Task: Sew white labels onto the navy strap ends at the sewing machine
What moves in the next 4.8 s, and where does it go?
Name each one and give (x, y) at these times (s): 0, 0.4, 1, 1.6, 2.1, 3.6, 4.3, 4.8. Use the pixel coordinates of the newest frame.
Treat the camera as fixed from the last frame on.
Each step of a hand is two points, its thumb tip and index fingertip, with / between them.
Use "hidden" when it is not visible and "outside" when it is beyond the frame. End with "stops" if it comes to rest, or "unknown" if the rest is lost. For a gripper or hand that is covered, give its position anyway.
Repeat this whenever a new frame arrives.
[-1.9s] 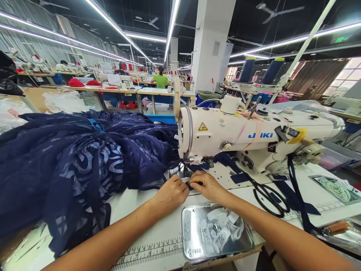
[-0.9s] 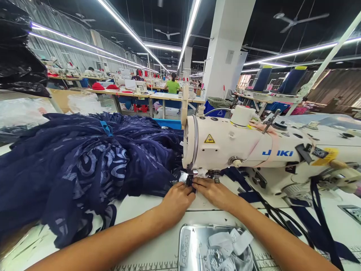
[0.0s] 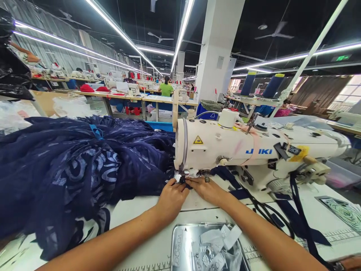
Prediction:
left hand: (183, 190)/(184, 196) (178, 192)/(182, 195) (170, 194)/(182, 191) (171, 192)/(181, 188) (172, 185)/(176, 183) (175, 178)/(179, 176) (176, 177)/(178, 178) (98, 234)/(106, 241)
right hand: (193, 185)/(185, 182) (192, 188)/(186, 185) (190, 198)/(184, 189) (188, 198)/(184, 188) (190, 190)/(186, 180) (192, 194)/(188, 192) (198, 187)/(196, 187) (195, 195)/(191, 193)

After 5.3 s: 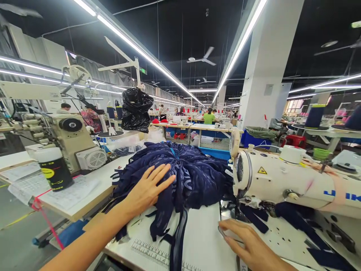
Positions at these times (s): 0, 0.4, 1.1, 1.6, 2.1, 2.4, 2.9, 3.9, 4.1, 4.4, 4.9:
bundle of navy garments tied with blue ribbon: (175, 177) (170, 179) (167, 188) (160, 175) (178, 177) stops
white label: hidden hidden hidden hidden hidden hidden (298, 248) (250, 230) (251, 231) (252, 234) hidden
left hand: (157, 190)/(172, 176) (172, 205)/(187, 197) unknown
right hand: (226, 236)/(217, 227) (181, 219)/(178, 213) (203, 197)/(210, 190) (207, 170)/(201, 173) (264, 228)/(257, 226) outside (304, 243)/(305, 250) (258, 225)/(259, 227) (258, 226)/(261, 231) (259, 232)/(262, 236) (331, 248)/(323, 244)

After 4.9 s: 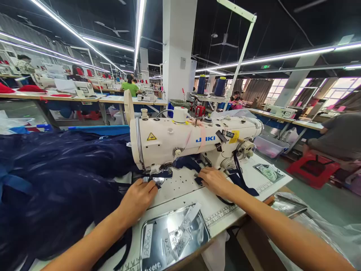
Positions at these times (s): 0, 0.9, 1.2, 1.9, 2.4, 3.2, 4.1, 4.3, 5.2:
white label: hidden hidden hidden hidden (146, 195) hidden (142, 186) stops
short navy strap piece: hidden (184, 163) (185, 163) (169, 185) (153, 194) (153, 197) (151, 186) (151, 185) (151, 183)
left hand: (150, 188)/(150, 196) (146, 203)/(143, 209) (146, 202)/(143, 210) (147, 202)/(144, 209) (145, 202)/(144, 209) (147, 203)/(145, 208) (148, 202)/(151, 203) (149, 201)/(152, 201) (151, 195)/(156, 191)
right hand: (204, 180)/(201, 180) (192, 166)/(190, 166) (194, 165)/(192, 167) (174, 195)/(173, 195) (157, 192)/(157, 198) (156, 195)/(151, 199) (164, 189)/(153, 188) (165, 189)/(153, 187) (163, 185)/(154, 182)

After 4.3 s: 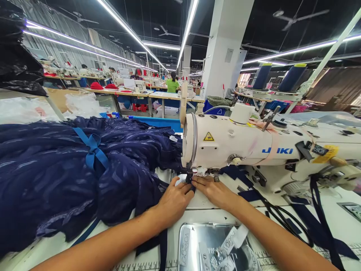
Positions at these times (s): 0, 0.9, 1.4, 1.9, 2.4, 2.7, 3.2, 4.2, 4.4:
left hand: (187, 197)/(190, 198) (190, 192)/(195, 190) (171, 181)/(184, 180) (181, 191)/(188, 189) (180, 191)/(191, 187) (178, 191)/(191, 188) (178, 188)/(190, 186) (176, 178)/(182, 175) (176, 178)/(181, 177)
right hand: (203, 189)/(191, 183) (202, 185)/(192, 179) (195, 194)/(192, 186) (196, 192)/(190, 186) (194, 196)/(189, 186) (192, 198)/(188, 186) (193, 195)/(190, 183) (206, 193)/(200, 190) (210, 192)/(198, 185)

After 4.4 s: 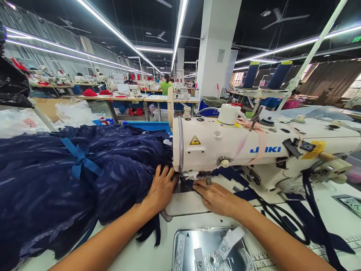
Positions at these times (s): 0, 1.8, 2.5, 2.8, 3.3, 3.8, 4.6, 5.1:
white label: hidden hidden hidden hidden hidden hidden (237, 201) (187, 224)
short navy strap piece: (189, 184) (190, 185) (190, 184) (190, 184) (199, 186) (205, 184) (209, 186) hidden
left hand: (171, 183)/(176, 181) (177, 181)/(180, 178) (176, 182)/(181, 182) (176, 182)/(181, 181) (175, 201)/(185, 188) (154, 183)/(155, 189) (192, 202)/(179, 211) (194, 219)/(189, 232)
right hand: (205, 195)/(193, 188) (203, 188)/(195, 187) (200, 180)/(197, 184) (201, 180)/(198, 185) (198, 191)/(194, 190) (220, 198)/(216, 195) (243, 208)/(243, 212) (193, 213)/(193, 220)

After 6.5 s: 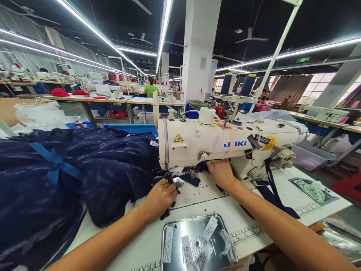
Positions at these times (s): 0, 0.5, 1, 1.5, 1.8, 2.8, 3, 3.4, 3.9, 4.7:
white label: hidden hidden hidden (169, 193) (169, 194) (163, 182) stops
short navy strap piece: (202, 166) (182, 192) (177, 195) (174, 197) (174, 197) (171, 184) (171, 184) (171, 182) (172, 182) (170, 184)
left hand: (174, 192)/(172, 199) (162, 208)/(159, 210) (163, 206)/(161, 210) (168, 204)/(167, 207) (168, 207)/(166, 208) (171, 201)/(172, 203) (171, 200)/(173, 202) (173, 195)/(175, 197) (172, 192)/(174, 196) (161, 199)/(172, 192)
right hand: (214, 169)/(210, 171) (191, 184)/(183, 184) (179, 193)/(180, 198) (178, 192)/(177, 199) (177, 192)/(176, 198) (184, 191)/(173, 188) (183, 191)/(173, 187) (184, 188)/(173, 185) (183, 186)/(173, 182) (178, 193)/(171, 189)

